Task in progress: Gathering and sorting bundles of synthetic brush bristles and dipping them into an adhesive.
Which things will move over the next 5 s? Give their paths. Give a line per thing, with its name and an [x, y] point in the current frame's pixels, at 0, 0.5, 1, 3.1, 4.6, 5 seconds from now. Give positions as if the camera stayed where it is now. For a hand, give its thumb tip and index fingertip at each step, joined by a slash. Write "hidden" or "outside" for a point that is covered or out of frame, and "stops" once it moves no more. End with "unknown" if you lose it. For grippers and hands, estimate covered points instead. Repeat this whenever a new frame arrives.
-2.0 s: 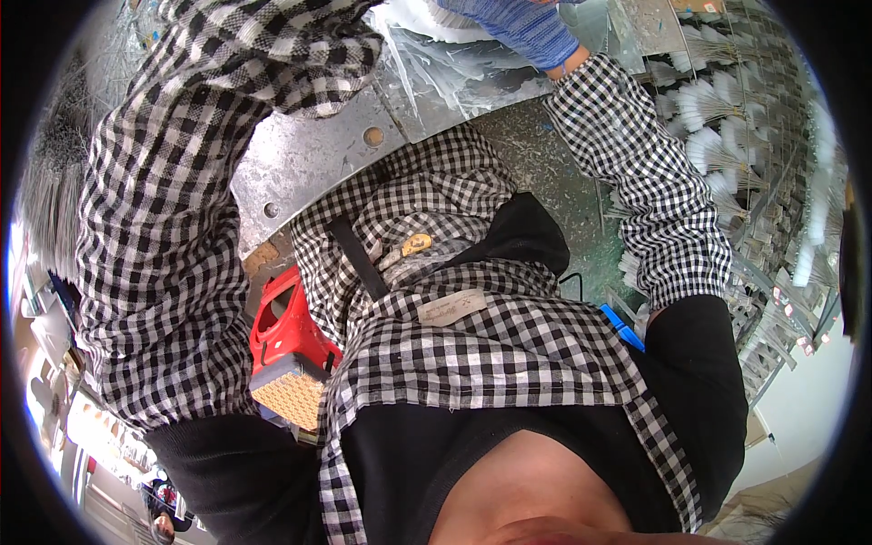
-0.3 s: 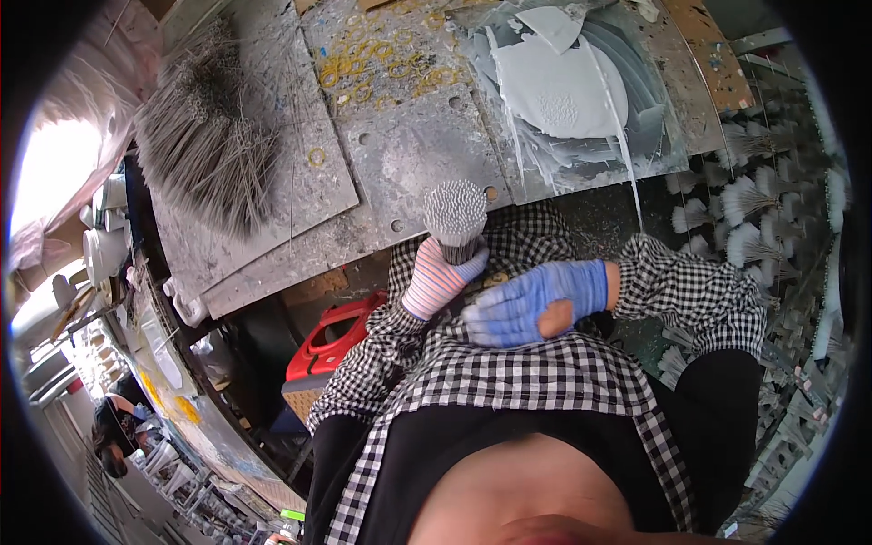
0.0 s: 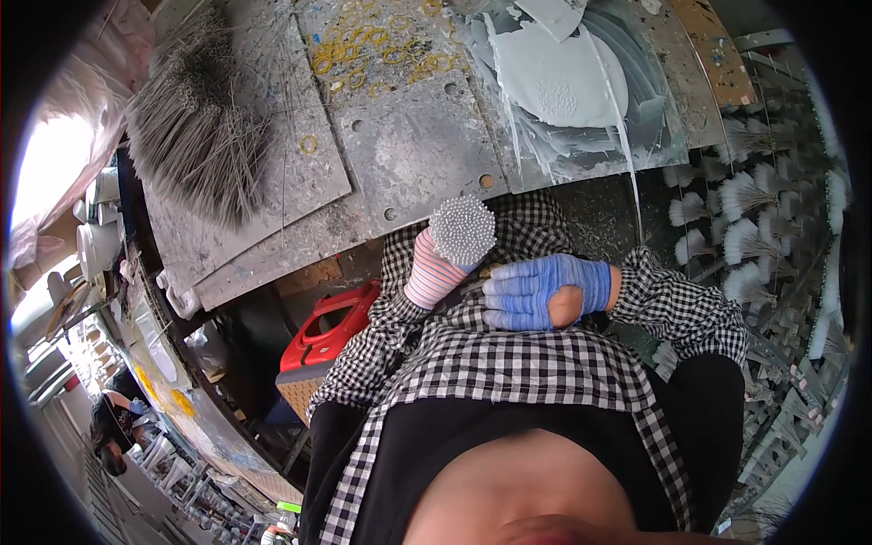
left hand: [482, 238]/[481, 225] [492, 244]/[489, 236] [491, 264]/[496, 229] [623, 67]/[653, 42] [623, 101]/[631, 78] [621, 100]/[628, 78]
right hand: [522, 310]/[492, 311] [495, 263]/[504, 222] [457, 273]/[464, 218] [554, 54]/[521, 30] [534, 102]/[517, 59] [539, 95]/[520, 64]

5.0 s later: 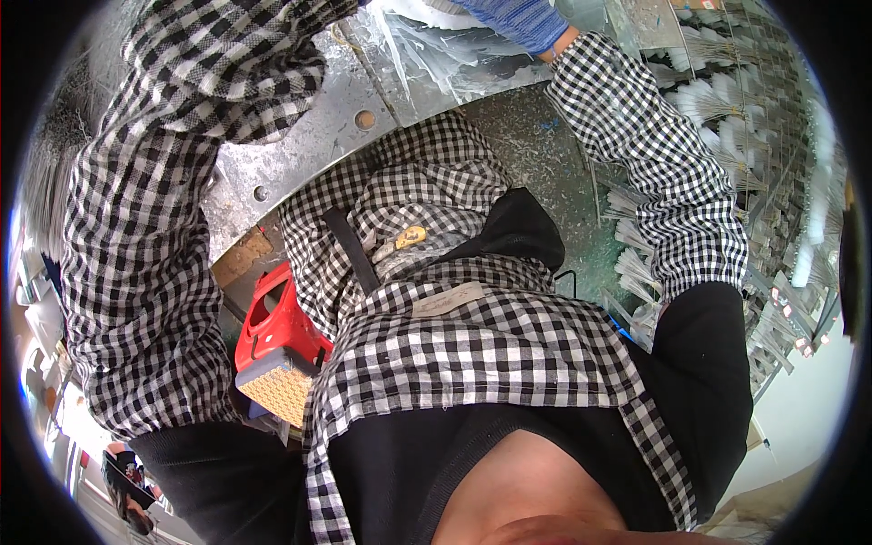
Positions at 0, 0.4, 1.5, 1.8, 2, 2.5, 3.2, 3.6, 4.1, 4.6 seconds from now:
white-tipped gray bristle bundle: hidden hidden [244, 154] [97, 210] [82, 155] [133, 116] [302, 133] [279, 247] [275, 302] [280, 289]
yellow rubber band: hidden hidden hidden hidden [148, 67] [188, 98] [264, 157] hidden hidden hidden
right hand: [438, 0]/outside [443, 12]/outside [220, 12]/[214, 7] [189, 8]/outside [154, 51]/[169, 49] unknown

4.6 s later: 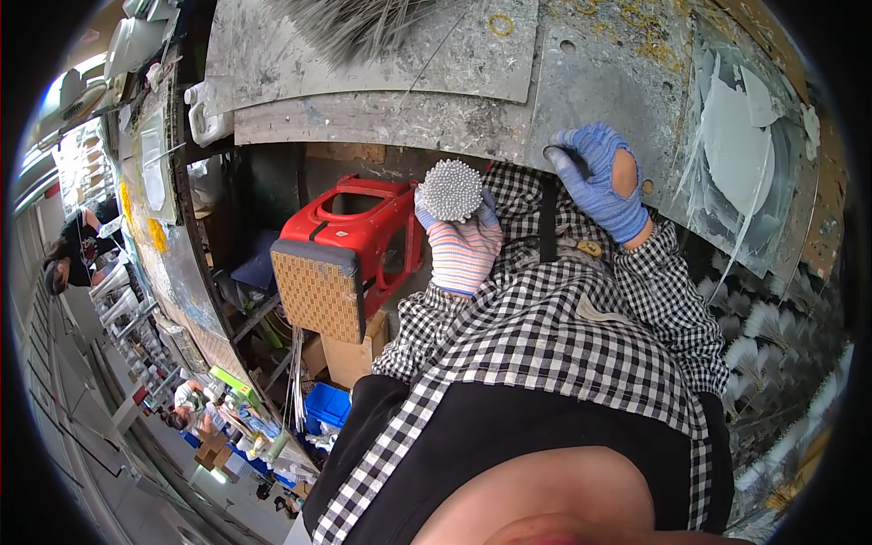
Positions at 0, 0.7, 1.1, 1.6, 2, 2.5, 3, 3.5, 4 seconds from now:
white-tipped gray bristle bundle: [451, 192] [456, 192] [459, 194] [713, 131] outside hidden hidden hidden hidden
left hand: [427, 186]/[449, 175] [426, 188]/[445, 174] [419, 182]/[455, 162] [704, 158]/[723, 118] unknown
right hand: [558, 155]/[561, 144] [556, 159]/[559, 146] [559, 153]/[562, 140] [707, 143]/[712, 83] unknown

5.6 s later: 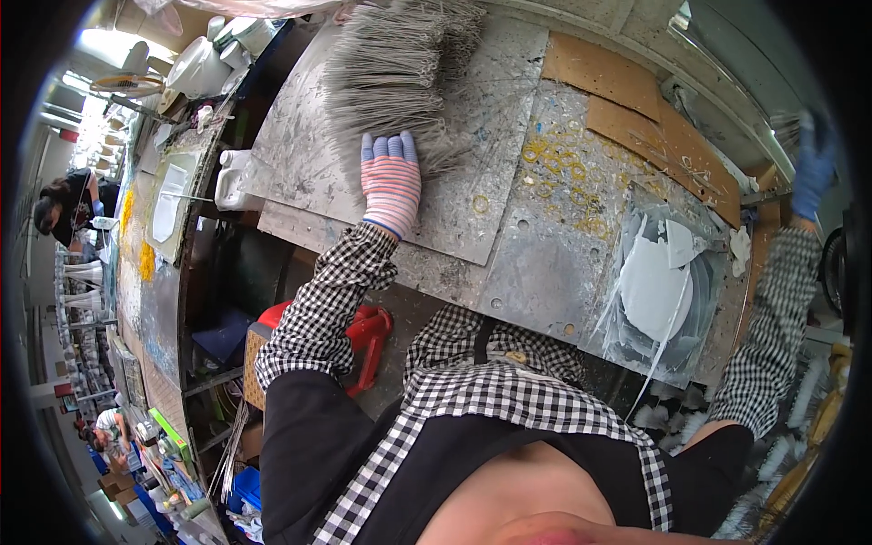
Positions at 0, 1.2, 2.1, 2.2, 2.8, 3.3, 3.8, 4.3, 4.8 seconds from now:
loose gray bristle bundle: hidden [445, 199] [426, 226] [424, 231] [425, 250] [425, 257] [383, 249] [436, 235] [454, 283]
left hand: [409, 162]/[408, 132] [432, 199]/[428, 195] [418, 245]/[414, 209] [421, 256]/[417, 215] [418, 250]/[419, 226] [418, 255]/[419, 231] [388, 271]/[375, 235] [449, 248]/[457, 232] [465, 280]/[475, 275]

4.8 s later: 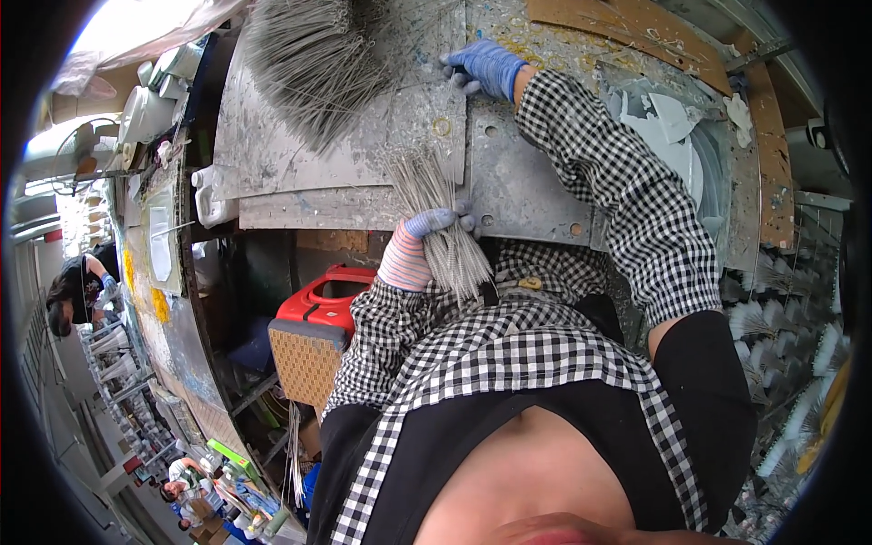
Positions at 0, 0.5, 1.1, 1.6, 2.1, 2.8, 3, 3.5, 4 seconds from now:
loose gray bristle bundle: [437, 222] [406, 220] [435, 208] [468, 242] [471, 250] [517, 267] [509, 274] [510, 269] [512, 277]
left hand: [447, 216]/[461, 207] [410, 210]/[420, 181] [449, 207]/[456, 180] [487, 254]/[490, 225] [492, 263]/[498, 241] [539, 291]/[547, 268] [525, 302]/[537, 249] [535, 287]/[533, 243] [542, 273]/[541, 214]
right hand: [440, 56]/[439, 68] [459, 121]/[488, 130] [627, 266]/[638, 263] [483, 147]/[509, 182] [511, 147]/[506, 161] [507, 234]/[488, 152] [492, 253]/[462, 192] [483, 173]/[469, 147] [468, 208]/[441, 172]

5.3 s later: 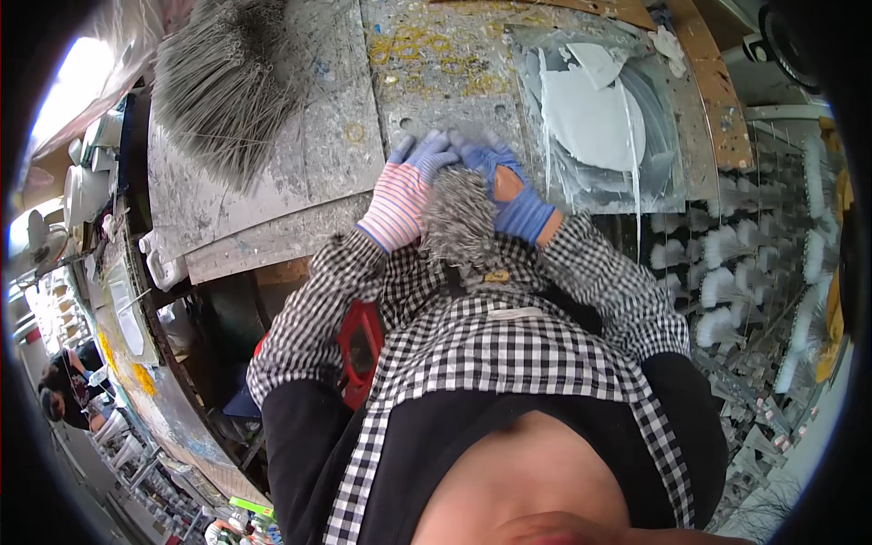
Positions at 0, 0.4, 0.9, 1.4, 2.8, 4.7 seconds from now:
loose gray bristle bundle: [458, 218] [473, 237] [467, 216] [458, 215] [522, 182] [478, 265]
left hand: [458, 207]/[461, 160] [441, 197]/[459, 169] [471, 273]/[472, 223] [473, 264]/[464, 245] [419, 274]/[410, 266] [505, 338]/[496, 283]
right hand: [456, 199]/[452, 133] [464, 211]/[455, 151] [464, 272]/[457, 215] [468, 267]/[459, 253] [531, 239]/[510, 198] [472, 324]/[464, 259]

